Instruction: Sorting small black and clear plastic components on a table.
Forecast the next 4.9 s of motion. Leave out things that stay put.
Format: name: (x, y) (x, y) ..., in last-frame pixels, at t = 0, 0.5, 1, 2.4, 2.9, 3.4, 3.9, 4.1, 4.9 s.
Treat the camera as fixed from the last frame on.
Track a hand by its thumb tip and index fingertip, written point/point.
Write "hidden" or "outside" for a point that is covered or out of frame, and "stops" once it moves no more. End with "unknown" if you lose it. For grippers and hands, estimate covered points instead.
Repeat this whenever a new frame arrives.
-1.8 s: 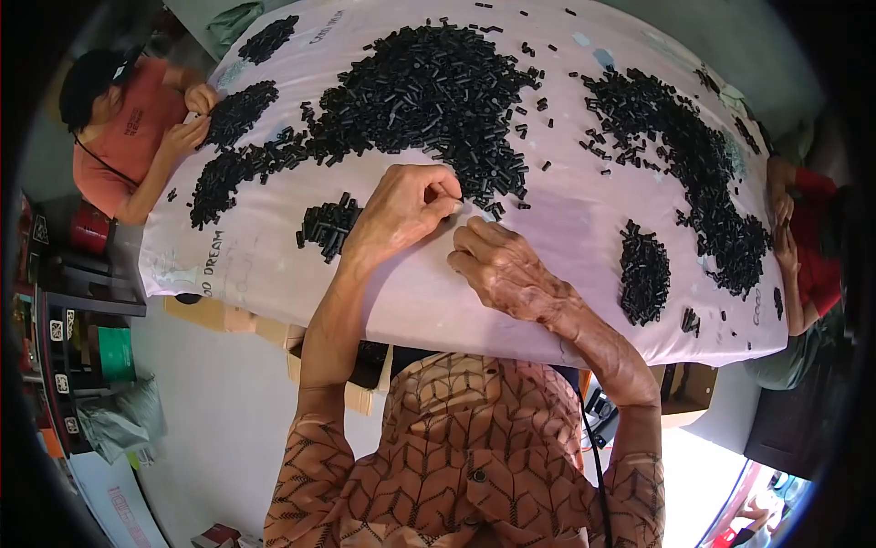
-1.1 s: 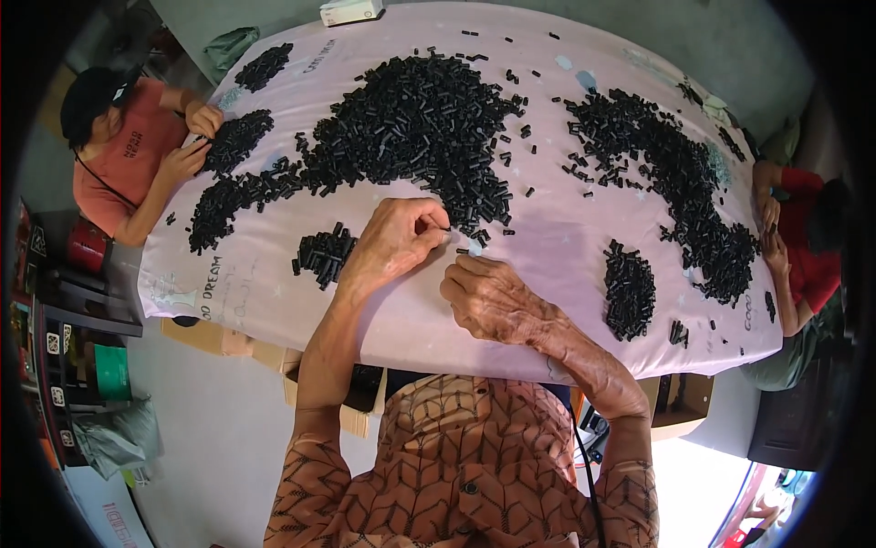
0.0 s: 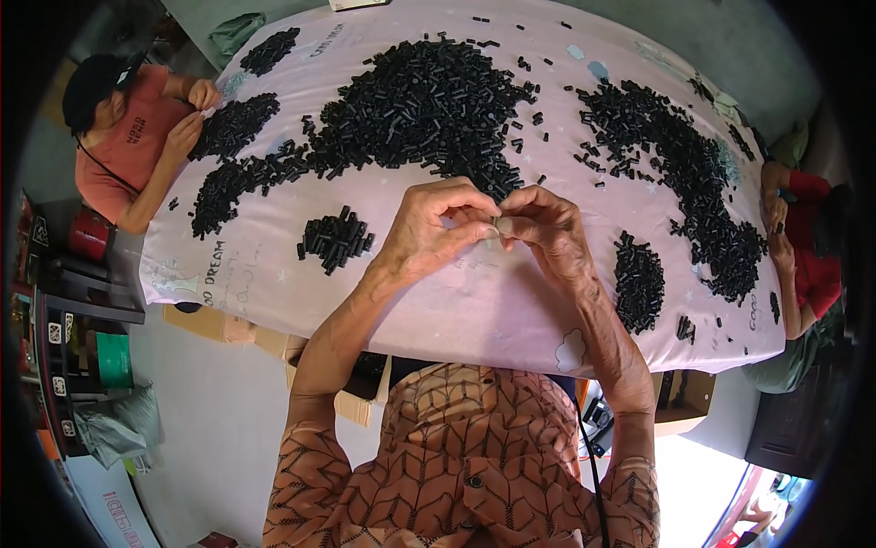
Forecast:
small black plastic tube piece: hidden hidden hidden (430, 227) (443, 222) (442, 218) (438, 189) (458, 191) (473, 194)
small black plastic tube piece: (495, 222) (476, 235) hidden hidden hidden hidden hidden hidden hidden
left hand: (488, 231)/(494, 215) (462, 241)/(470, 237) (453, 238)/(460, 234) (438, 192)/(443, 188) (430, 221)/(441, 213) (428, 217)/(438, 213) (438, 195)/(445, 189) (452, 194)/(458, 188) (465, 188)/(470, 191)
right hand: (505, 225)/(507, 209) (503, 248)/(499, 244) (511, 236)/(506, 234) (544, 124)/(542, 125) (493, 254)/(486, 249) (494, 224)/(487, 222) (508, 218)/(499, 216) (525, 200)/(519, 195) (536, 216)/(531, 214)

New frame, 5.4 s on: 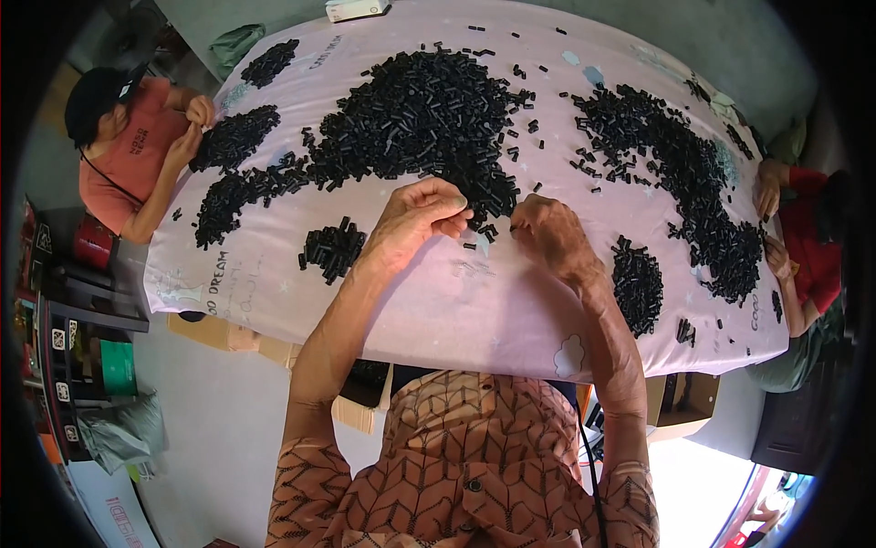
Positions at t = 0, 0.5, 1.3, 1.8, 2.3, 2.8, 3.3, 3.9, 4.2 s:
small black plastic tube piece: (461, 200) (455, 197) (464, 194) (482, 213) (487, 217) (483, 216) (474, 202) stops
left hand: (461, 201)/(463, 203) (448, 194)/(458, 186) (459, 205)/(466, 186) (472, 220)/(479, 207) (477, 222)/(482, 213) unknown
right hand: (525, 232)/(521, 227) (509, 244)/(503, 241) (495, 269)/(488, 262) (507, 211)/(504, 203) (505, 213)/(502, 208) (502, 220)/(496, 213) (505, 265)/(503, 262) (484, 247)/(484, 238) (483, 247)/(483, 241)

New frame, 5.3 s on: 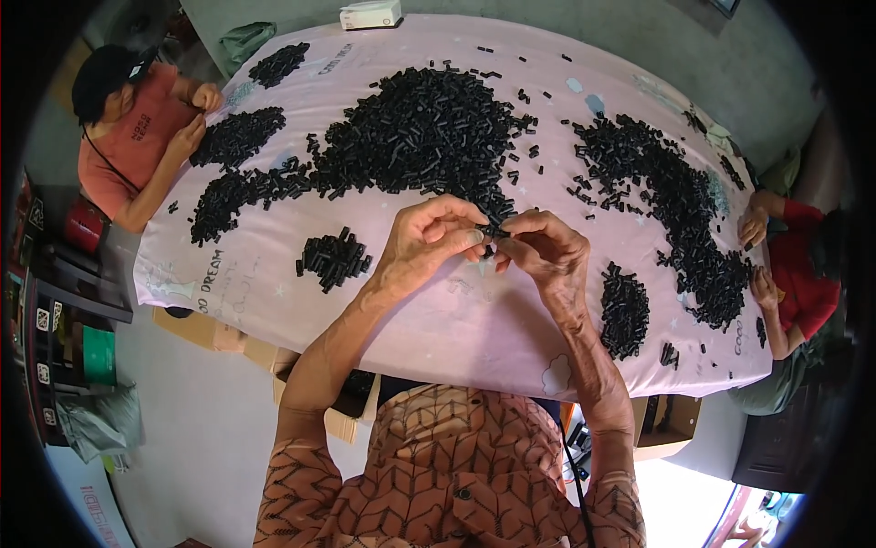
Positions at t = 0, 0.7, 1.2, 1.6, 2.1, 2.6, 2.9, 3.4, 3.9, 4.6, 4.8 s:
small black plastic tube piece: (486, 230) (486, 241) (482, 243) (481, 255) (482, 264) (489, 273) (497, 273) (488, 263) (482, 262) (480, 246) (480, 242)
left hand: (475, 237)/(482, 222) (476, 241)/(482, 231) (472, 241)/(482, 228) (474, 255)/(483, 239) (475, 263)/(477, 228) (477, 273)/(475, 241) (468, 242)/(484, 240) (476, 261)/(479, 230) (471, 262)/(474, 228) (465, 249)/(474, 229) (470, 247)/(473, 229)
right hand: (504, 240)/(505, 232) (499, 257)/(503, 250) (487, 264)/(492, 251) (475, 278)/(494, 253) (468, 290)/(483, 241) (467, 294)/(486, 255) (476, 286)/(494, 255) (474, 282)/(487, 246) (471, 285)/(487, 247) (482, 269)/(495, 241) (486, 264)/(498, 242)

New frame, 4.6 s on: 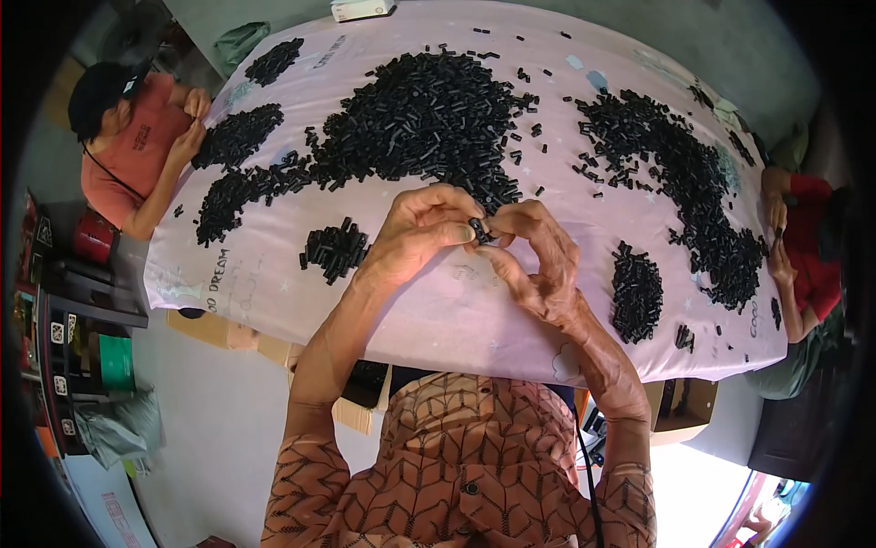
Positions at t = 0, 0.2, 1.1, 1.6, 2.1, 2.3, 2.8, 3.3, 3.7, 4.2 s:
left hand: (463, 233)/(471, 213) (469, 231)/(471, 213) (336, 228)/(339, 220) (472, 226)/(478, 222) (446, 213)/(455, 211) (439, 202)/(448, 201) (456, 211)/(465, 200) (459, 216)/(464, 208) (459, 205)/(462, 197) (475, 207)/(481, 188)
right hand: (483, 254)/(494, 224) (486, 248)/(497, 225) (523, 201)/(520, 195) (540, 209)/(533, 211) (537, 221)/(526, 223) (549, 204)/(538, 203) (535, 202)/(527, 195) (507, 243)/(494, 241) (504, 281)/(510, 274) (515, 237)/(503, 222)

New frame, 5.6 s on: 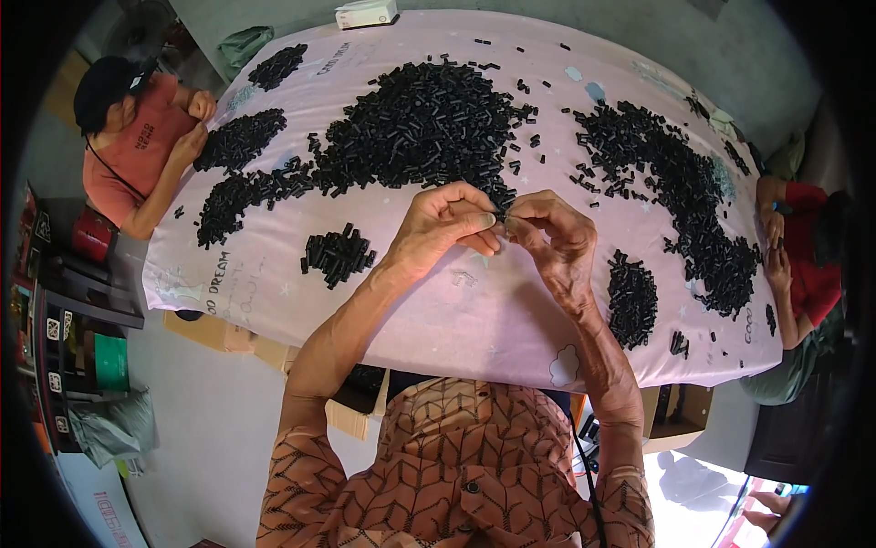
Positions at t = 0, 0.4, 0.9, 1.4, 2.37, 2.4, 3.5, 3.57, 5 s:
small black plastic tube piece: (498, 215) (498, 211) (498, 215) (473, 181) (488, 207) (487, 207) (495, 223) (495, 224) (490, 235)
left hand: (488, 220)/(491, 211) (487, 214)/(491, 209) (487, 213)/(493, 212) (459, 186)/(466, 174) (480, 214)/(486, 200) (480, 217)/(486, 201) (485, 230)/(491, 213) (485, 232)/(491, 214) (484, 240)/(490, 231)
right hand: (514, 224)/(513, 218) (513, 224)/(503, 215) (513, 224)/(506, 213) (528, 242)/(521, 233) (524, 227)/(519, 212) (524, 224)/(522, 210) (515, 237)/(520, 233) (516, 237)/(520, 234) (509, 263)/(505, 252)

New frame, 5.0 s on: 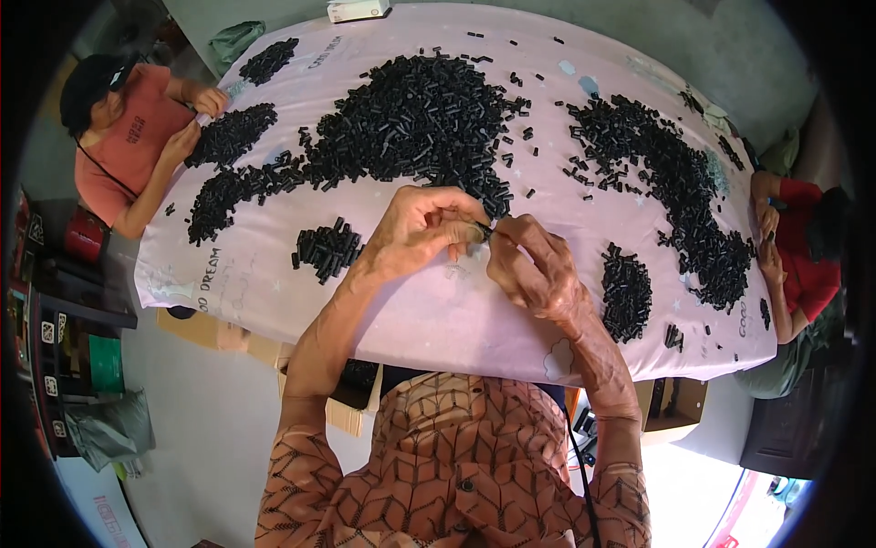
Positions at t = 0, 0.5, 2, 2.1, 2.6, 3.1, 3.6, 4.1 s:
left hand: (477, 234)/(483, 225) (470, 221)/(479, 208) (475, 228)/(484, 218) (475, 226)/(483, 217) (469, 225)/(478, 205) (471, 230)/(483, 213) (472, 237)/(488, 214) (476, 244)/(475, 217)
right hand: (502, 257)/(499, 246) (499, 237)/(502, 216) (505, 230)/(506, 229) (507, 227)/(506, 225) (498, 234)/(496, 233) (490, 247)/(495, 242) (479, 253)/(496, 228) (468, 262)/(485, 212)

